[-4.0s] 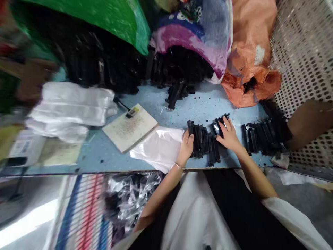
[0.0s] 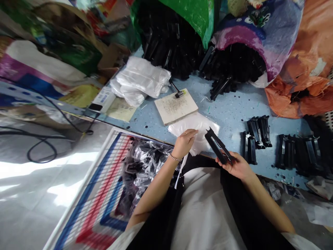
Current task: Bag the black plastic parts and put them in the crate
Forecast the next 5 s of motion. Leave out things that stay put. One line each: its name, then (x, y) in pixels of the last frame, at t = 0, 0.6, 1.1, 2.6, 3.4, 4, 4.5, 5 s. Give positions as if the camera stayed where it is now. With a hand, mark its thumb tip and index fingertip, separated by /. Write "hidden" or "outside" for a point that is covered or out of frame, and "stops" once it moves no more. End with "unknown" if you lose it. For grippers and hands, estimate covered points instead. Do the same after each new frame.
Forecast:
bunch of black plastic parts: (219, 147) (214, 140) (206, 136) hidden hidden hidden hidden hidden
bunch of black plastic parts: (248, 149) (248, 149) (248, 149) (219, 152) (210, 139) (171, 172) hidden hidden
bunch of black plastic parts: (254, 132) (254, 132) (254, 132) (254, 132) (254, 132) (236, 133) (240, 140) (230, 140)
clear plastic bag: (196, 134) (201, 133) (205, 136) hidden hidden hidden hidden hidden
clear plastic bag: hidden hidden hidden (198, 133) (208, 137) (171, 172) hidden hidden
left hand: (193, 137)/(199, 132) (191, 144)/(199, 138) (209, 162)/(218, 150) (196, 136)/(203, 132) (212, 165)/(224, 155) (172, 170)/(170, 172) (206, 139)/(204, 142) (200, 137)/(202, 138)
right hand: (225, 153)/(218, 153) (223, 146)/(213, 153) (207, 157)/(207, 145) (223, 150)/(215, 155) (210, 162)/(209, 151) (244, 139)/(237, 133) (244, 146)/(245, 140) unknown

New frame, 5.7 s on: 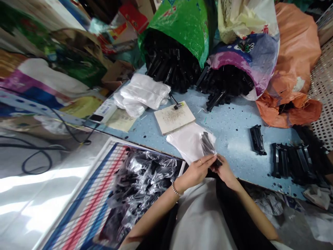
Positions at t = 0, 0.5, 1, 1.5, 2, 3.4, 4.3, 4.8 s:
bunch of black plastic parts: (209, 149) (150, 203) hidden hidden hidden hidden hidden hidden
bunch of black plastic parts: (258, 140) (255, 134) (245, 142) (244, 146) (217, 157) hidden hidden hidden
clear plastic bag: (206, 145) (150, 203) hidden hidden hidden hidden hidden hidden
clear plastic bag: hidden (191, 142) (191, 142) (194, 141) (198, 142) hidden hidden hidden
black plastic part: hidden hidden hidden hidden hidden hidden (322, 92) (296, 97)
left hand: (206, 167)/(217, 156) (156, 189)/(157, 193) (181, 167)/(179, 167) (202, 147)/(200, 147) (200, 154)/(210, 146) unknown
right hand: (212, 154)/(211, 156) (243, 140)/(246, 134) (247, 147)/(244, 144) (246, 155)/(243, 156) (221, 163)/(213, 165) (217, 157)/(216, 157) (251, 128)/(245, 127) (240, 140)/(236, 146)

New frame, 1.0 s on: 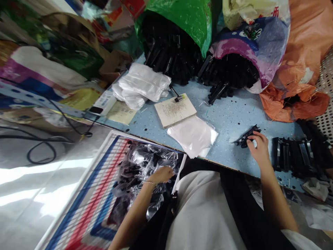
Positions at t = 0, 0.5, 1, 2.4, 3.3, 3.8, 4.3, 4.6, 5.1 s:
bunch of black plastic parts: (247, 137) (246, 140) (219, 150) hidden hidden hidden hidden hidden hidden
clear plastic bag: (193, 136) (195, 135) (200, 136) hidden hidden hidden hidden hidden hidden
black plastic part: hidden hidden hidden hidden outside (313, 84) (268, 130) (275, 125) (275, 125)
black plastic part: hidden hidden hidden hidden hidden hidden (244, 83) (242, 92) (248, 118)
left hand: (183, 159)/(181, 160) (204, 141)/(201, 141) (202, 148)/(212, 139) unknown
right hand: (249, 141)/(246, 138) (247, 149)/(244, 150) (222, 157)/(214, 159) (218, 151)/(217, 150) (254, 122)/(249, 121) (242, 134)/(239, 140) (239, 82)/(238, 87) (239, 96)/(238, 103) (247, 108)/(243, 113)

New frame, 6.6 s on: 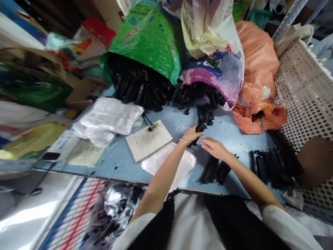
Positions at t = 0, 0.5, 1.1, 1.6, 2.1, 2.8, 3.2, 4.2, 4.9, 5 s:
black plastic part: (197, 135) (200, 146) (201, 159) hidden hidden hidden hidden hidden hidden hidden
black plastic part: (208, 114) (208, 114) (209, 114) (207, 139) (201, 147) (185, 148) (191, 146) (192, 146) (195, 148) (196, 149)
left hand: (206, 131)/(201, 129) (207, 140)/(204, 142) (201, 153)/(197, 146) (203, 135)/(205, 132) (202, 137)/(203, 138) (185, 138)/(183, 138) (190, 136)/(187, 133) (190, 136)/(190, 136) (193, 137)/(193, 139) (194, 137)/(194, 140)
right hand: (203, 145)/(199, 141) (209, 144)/(208, 148) (207, 122)/(209, 120) (218, 136)/(211, 143) (209, 149)/(209, 152) (190, 159)/(196, 158) (199, 161)/(205, 164) (197, 162)/(201, 160) (201, 165)/(203, 164) (201, 167)/(203, 164)

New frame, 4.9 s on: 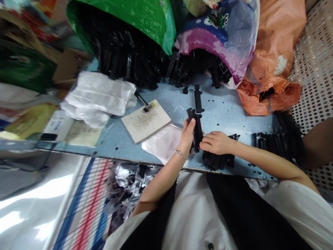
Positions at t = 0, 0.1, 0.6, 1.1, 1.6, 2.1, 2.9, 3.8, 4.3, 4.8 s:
black plastic part: (195, 130) (195, 131) (194, 131) (199, 134) (200, 133) (200, 130) (303, 149) hidden hidden hidden
black plastic part: (198, 99) (198, 99) (198, 99) (198, 99) (198, 99) (198, 99) (201, 100) (221, 131) (219, 134) (213, 127)
left hand: (193, 118)/(193, 120) (193, 118)/(194, 121) (192, 118)/(194, 123) (202, 125)/(194, 118) (205, 124)/(199, 119) (201, 120)/(198, 119) (213, 117)/(209, 108) (223, 141)/(221, 121) (220, 144)/(221, 123) (218, 133)/(215, 115)
right hand: (201, 146)/(203, 146) (201, 149)/(204, 146) (204, 148)/(201, 144) (207, 141)/(210, 152) (206, 150)/(210, 151) (213, 146)/(215, 150) (297, 156)/(314, 153) (230, 124)/(226, 130) (225, 134)/(229, 133) (218, 145)/(218, 145)

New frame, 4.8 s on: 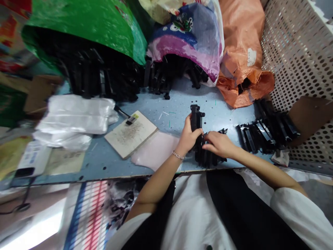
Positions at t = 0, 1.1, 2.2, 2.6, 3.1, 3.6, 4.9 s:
black plastic part: (196, 125) (193, 132) (195, 129) (196, 127) (197, 126) (196, 125) (184, 138)
left hand: (202, 130)/(196, 113) (197, 129)/(190, 122) (200, 123)/(191, 117) (202, 122)/(188, 111) (201, 120)/(190, 112) (204, 123)/(191, 111) (161, 142)/(161, 141)
right hand: (203, 141)/(205, 142) (201, 151)/(204, 146) (203, 145)/(208, 147) (205, 138)/(209, 143) (205, 136)/(208, 142) (204, 138)/(207, 147) (195, 137)/(189, 133)

